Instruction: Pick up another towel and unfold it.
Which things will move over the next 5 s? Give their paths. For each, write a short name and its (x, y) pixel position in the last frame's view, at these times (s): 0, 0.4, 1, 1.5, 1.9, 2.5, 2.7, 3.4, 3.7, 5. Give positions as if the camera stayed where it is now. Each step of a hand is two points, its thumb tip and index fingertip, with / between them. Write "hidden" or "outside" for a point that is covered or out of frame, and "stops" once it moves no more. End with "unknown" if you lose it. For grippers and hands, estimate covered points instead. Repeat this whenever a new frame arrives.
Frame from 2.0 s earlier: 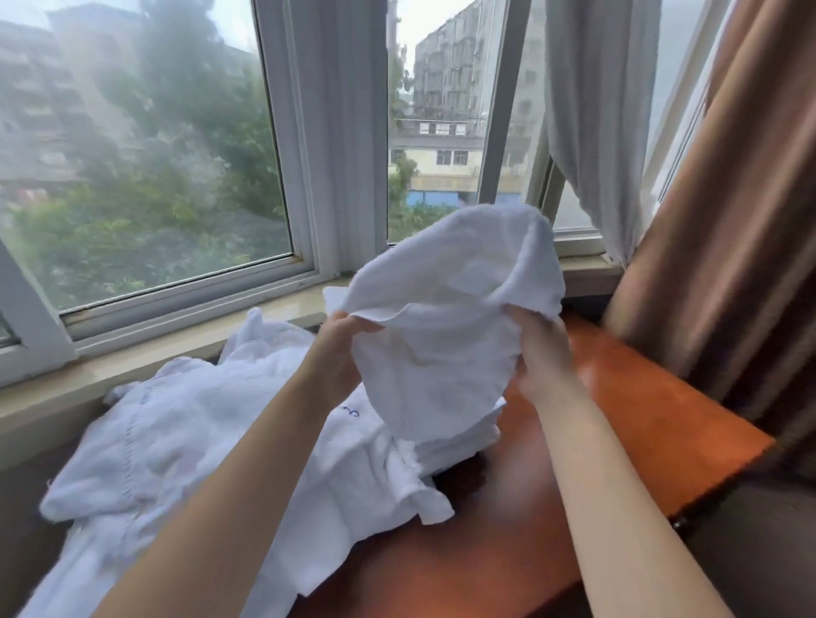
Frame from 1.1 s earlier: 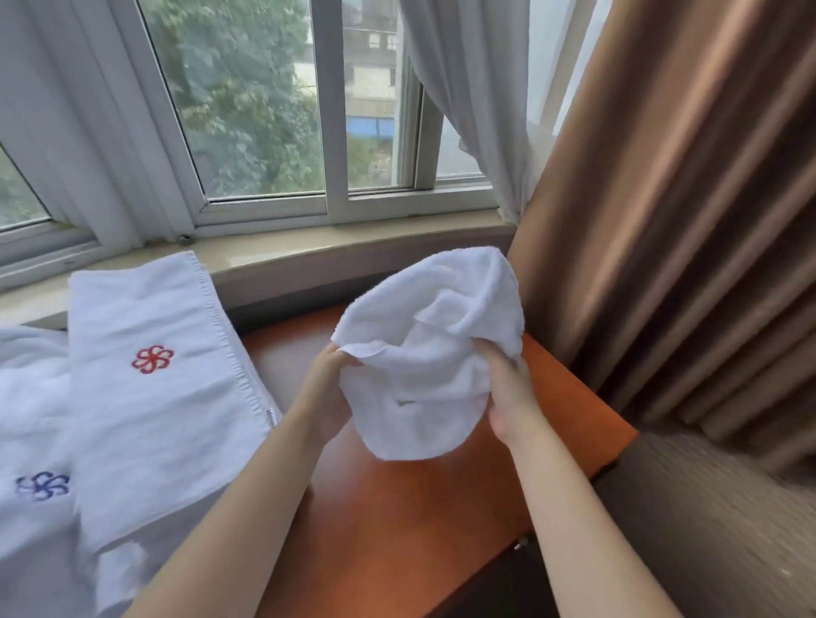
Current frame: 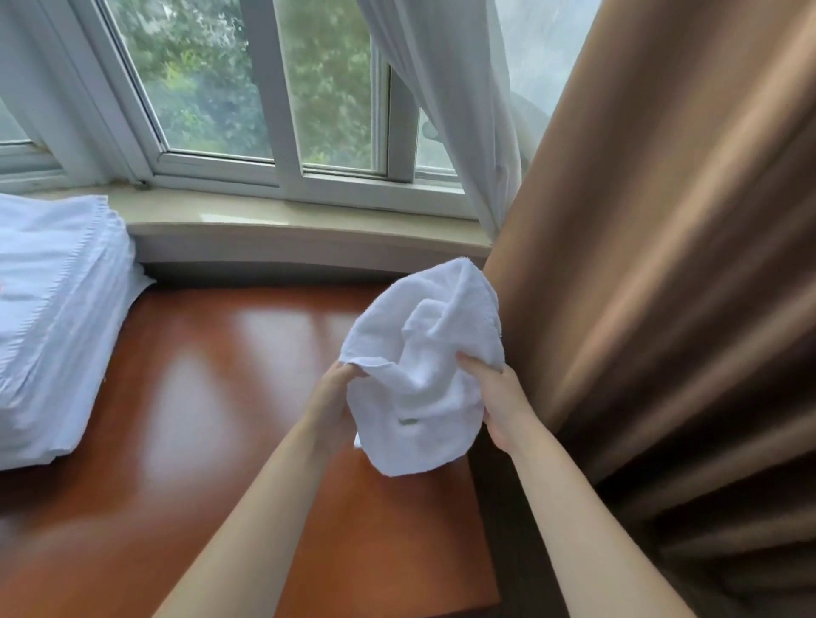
white towel with purple flower: (423, 367) (473, 358) (304, 272) (314, 377) (356, 376) (397, 441) (402, 469) (374, 471) (365, 451) (243, 372)
left hand: (387, 372)/(394, 356) (447, 377)/(448, 352) (269, 323)/(222, 309) (337, 476)/(322, 481) (322, 511)/(327, 511) outside (414, 615)/(380, 614) (302, 479)/(267, 506) (272, 408)/(272, 424) (117, 328)/(113, 319)
right hand: (449, 351)/(443, 351) (488, 335)/(475, 340) (348, 232)/(352, 202) (393, 425)/(390, 391) (437, 395)/(448, 387) (488, 445)/(474, 431) (491, 452)/(483, 431) (401, 391)/(405, 373) (372, 348)/(366, 353) (260, 248)/(250, 254)

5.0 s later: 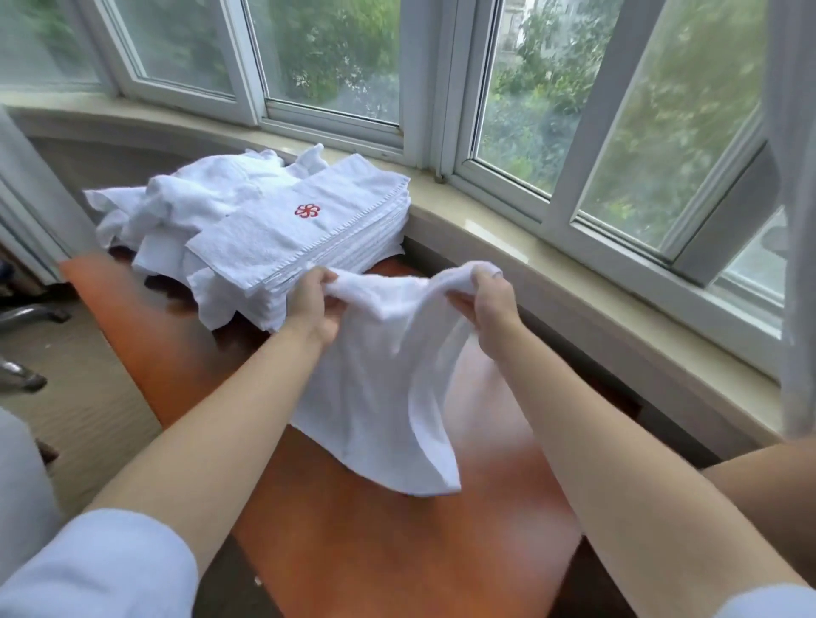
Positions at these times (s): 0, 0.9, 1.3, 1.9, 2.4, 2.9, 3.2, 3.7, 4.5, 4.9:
white towel with purple flower: (386, 370) (415, 460) (408, 483) (406, 477) (397, 481) (400, 484) (402, 478) (405, 380) (484, 557) (419, 365)
left hand: (336, 281)/(335, 274) (285, 518)/(277, 517) (303, 570)/(279, 566) (296, 434)/(283, 438) (312, 385)/(297, 380) (292, 371)/(287, 383) (291, 363)/(285, 370) (223, 336)/(217, 346) (237, 438)/(232, 441) (169, 363)/(153, 350)
right hand: (470, 276)/(457, 277) (571, 463)/(562, 478) (537, 493)/(536, 494) (497, 414)/(520, 408) (440, 389)/(448, 390) (482, 353)/(478, 368) (471, 346)/(467, 358) (541, 306)/(535, 313) (612, 346)/(624, 384) (619, 254)/(600, 269)

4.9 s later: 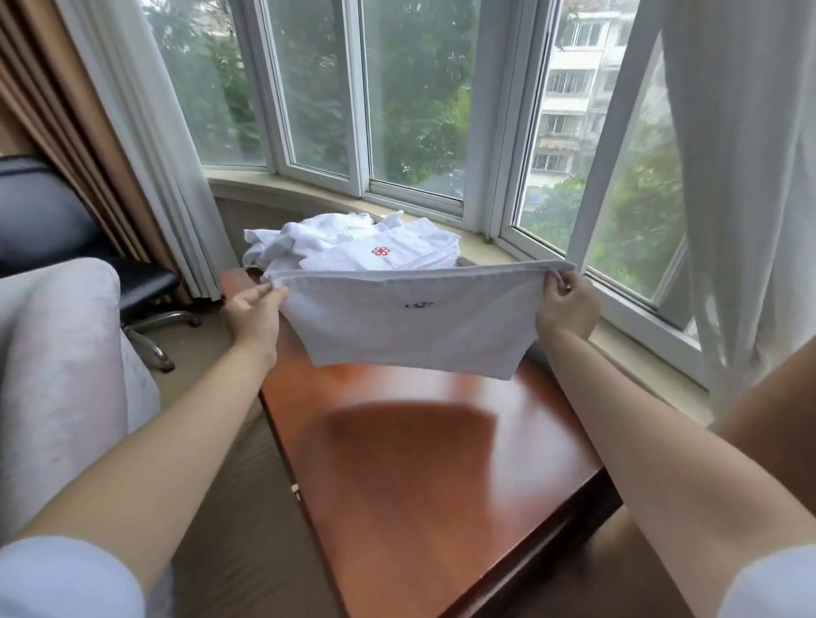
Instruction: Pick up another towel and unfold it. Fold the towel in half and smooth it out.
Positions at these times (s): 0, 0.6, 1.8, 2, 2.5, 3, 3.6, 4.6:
white towel with purple flower: (414, 319) (418, 449) (422, 434) stops
left hand: (288, 287)/(283, 281) (315, 425)/(312, 422) (319, 412)/(317, 412) (326, 403)/(327, 418) (342, 405)/(336, 407) (332, 406)/(328, 410) (322, 398)/(323, 423) (329, 405)/(322, 405)
right hand: (554, 271)/(547, 283) (542, 423)/(539, 423) (487, 397)/(496, 383) (435, 417)/(435, 407) (389, 435)/(393, 418) (393, 431)/(393, 417) (394, 431)/(392, 417) (509, 392)/(513, 393)

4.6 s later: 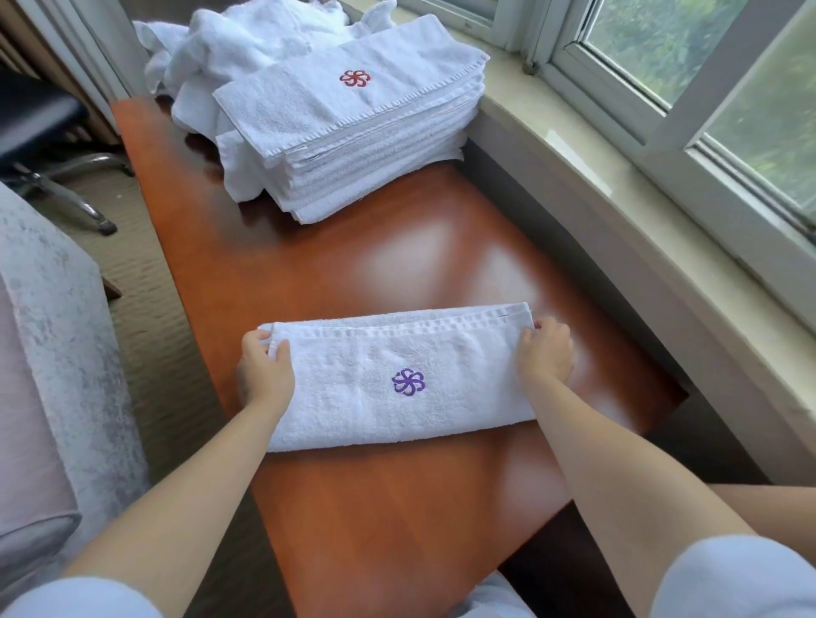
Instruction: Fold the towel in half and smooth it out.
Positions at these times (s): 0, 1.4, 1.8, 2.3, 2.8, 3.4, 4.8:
white towel with purple flower: (405, 377) (388, 336) (382, 365) (347, 511) (243, 577) outside outside
left hand: (277, 340)/(268, 336) (253, 291)/(247, 292) (284, 360)/(261, 367) (255, 440)/(266, 438) (89, 467)/(141, 461) outside outside
right hand: (535, 329)/(539, 326) (525, 292)/(531, 290) (498, 344)/(507, 353) (483, 412)/(488, 418) (363, 390)/(371, 393) (102, 215)/(133, 230) outside

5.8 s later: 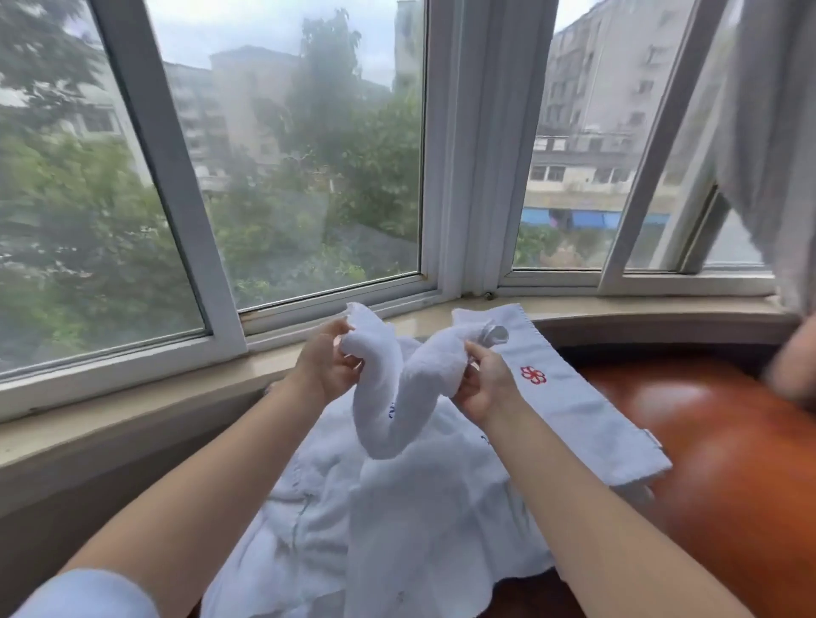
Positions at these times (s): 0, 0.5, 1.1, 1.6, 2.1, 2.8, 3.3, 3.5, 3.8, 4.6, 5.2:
white towel with purple flower: (402, 382) (509, 309) (542, 352) (546, 381) (548, 381) (562, 386) stops
white towel with blue flower: (427, 522) (427, 522) (427, 522) (427, 522) (427, 522) (406, 512) (408, 516) (407, 482) (410, 510) (401, 476) (463, 391)
left hand: (358, 333)/(362, 334) (441, 234)/(437, 230) (486, 328)/(480, 316) (491, 370)/(481, 349) (473, 420)/(484, 411) (359, 479)/(363, 455) (378, 513)/(366, 452) (384, 489)/(380, 452) (354, 437)/(339, 433) (371, 431)/(381, 431) (442, 352)/(460, 355)
right hand: (455, 344)/(450, 347) (574, 292)/(571, 283) (601, 357)/(621, 335) (609, 424)/(621, 419) (581, 462)/(637, 482) (413, 489)/(452, 463) (423, 421)/(424, 427) (453, 359)/(447, 370) (505, 436)/(499, 453) (442, 416)/(447, 417) (515, 328)/(533, 333)

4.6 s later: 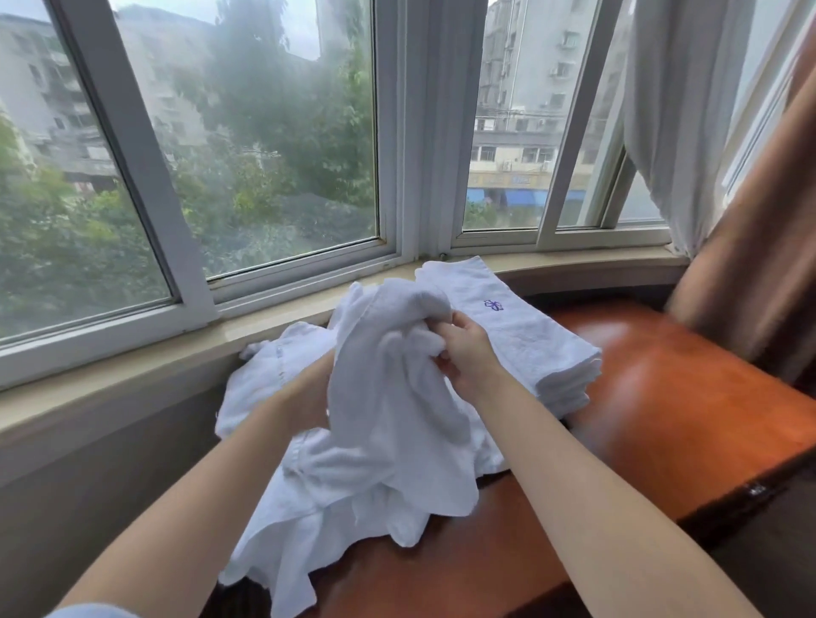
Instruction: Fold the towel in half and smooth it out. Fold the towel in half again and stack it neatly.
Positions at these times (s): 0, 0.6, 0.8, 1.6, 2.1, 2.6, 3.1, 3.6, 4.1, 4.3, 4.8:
white towel with blue flower: (395, 389) (411, 319) (448, 306) (606, 342) (624, 394) (611, 385) (594, 317) (588, 349) (613, 359) (632, 359) (640, 352)
left hand: (365, 357)/(373, 357) (424, 278)/(437, 281) (475, 243)/(493, 245) (653, 278)/(663, 282) (686, 322)/(684, 320) (652, 301)/(638, 290) (653, 266)/(627, 253) (703, 353)/(702, 362) (739, 360)/(749, 361) (764, 346)/(759, 345) (779, 348)/(764, 342)
right hand: (428, 331)/(433, 327) (482, 254)/(497, 253) (538, 229)/(568, 230) (709, 286)/(722, 281) (724, 324)/(739, 327) (711, 298)/(731, 291) (704, 290)/(699, 288) (750, 323)/(756, 323) (788, 339)/(775, 339) (803, 330)/(777, 328) (800, 314)/(786, 316)

